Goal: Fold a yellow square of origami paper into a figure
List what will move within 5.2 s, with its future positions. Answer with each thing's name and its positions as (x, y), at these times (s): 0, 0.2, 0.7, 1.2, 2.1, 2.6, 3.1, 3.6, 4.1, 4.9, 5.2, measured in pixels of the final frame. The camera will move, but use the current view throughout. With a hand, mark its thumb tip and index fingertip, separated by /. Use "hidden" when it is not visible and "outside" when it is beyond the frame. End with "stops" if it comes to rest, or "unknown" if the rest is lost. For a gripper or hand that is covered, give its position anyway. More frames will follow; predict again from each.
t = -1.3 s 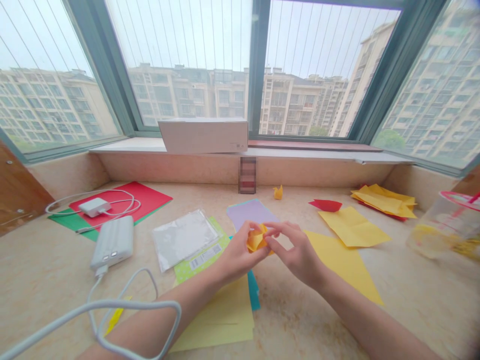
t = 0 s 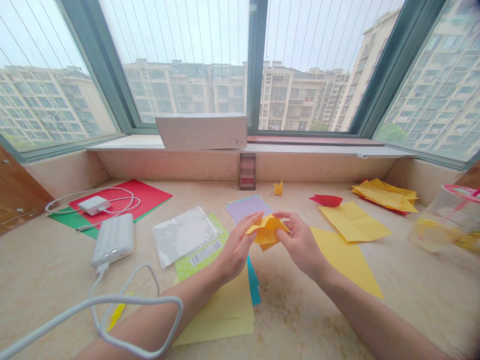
folded yellow origami paper: (267, 232) (268, 234) (265, 235) (264, 242) (264, 257) (263, 259) (263, 258) (262, 234) (264, 228) (266, 231) (264, 227)
left hand: (255, 230)/(266, 216) (259, 235)/(269, 218) (259, 227)/(264, 224) (254, 232)/(261, 224) (261, 243)/(267, 247) (261, 240)/(262, 252) (259, 245)/(266, 247) (259, 239)/(265, 216) (259, 223)/(261, 210) (259, 224)/(257, 218) (256, 220)/(253, 216)
right hand: (274, 229)/(273, 217) (273, 226)/(270, 224) (272, 228)/(272, 233) (270, 234)/(269, 240) (271, 235)/(268, 236) (268, 235)/(268, 232) (269, 237)/(266, 238) (272, 240)/(261, 236) (277, 230)/(266, 230) (283, 220)/(274, 216) (283, 221)/(273, 216)

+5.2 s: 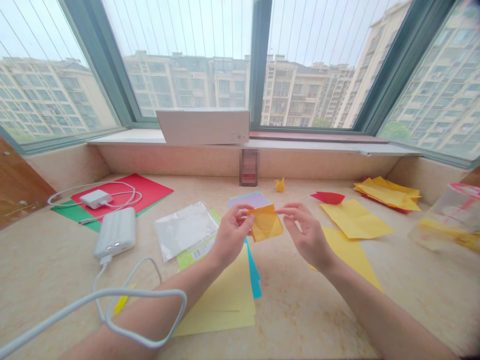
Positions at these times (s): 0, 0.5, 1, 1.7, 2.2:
left hand: (258, 216)/(254, 211) (256, 214)/(256, 210) (259, 220)/(260, 213) (260, 218)/(258, 212) (269, 226)/(267, 223)
right hand: (285, 217)/(275, 212) (280, 220)/(275, 209) (276, 225)/(271, 220) (276, 219)/(278, 202) (277, 220)/(279, 204)

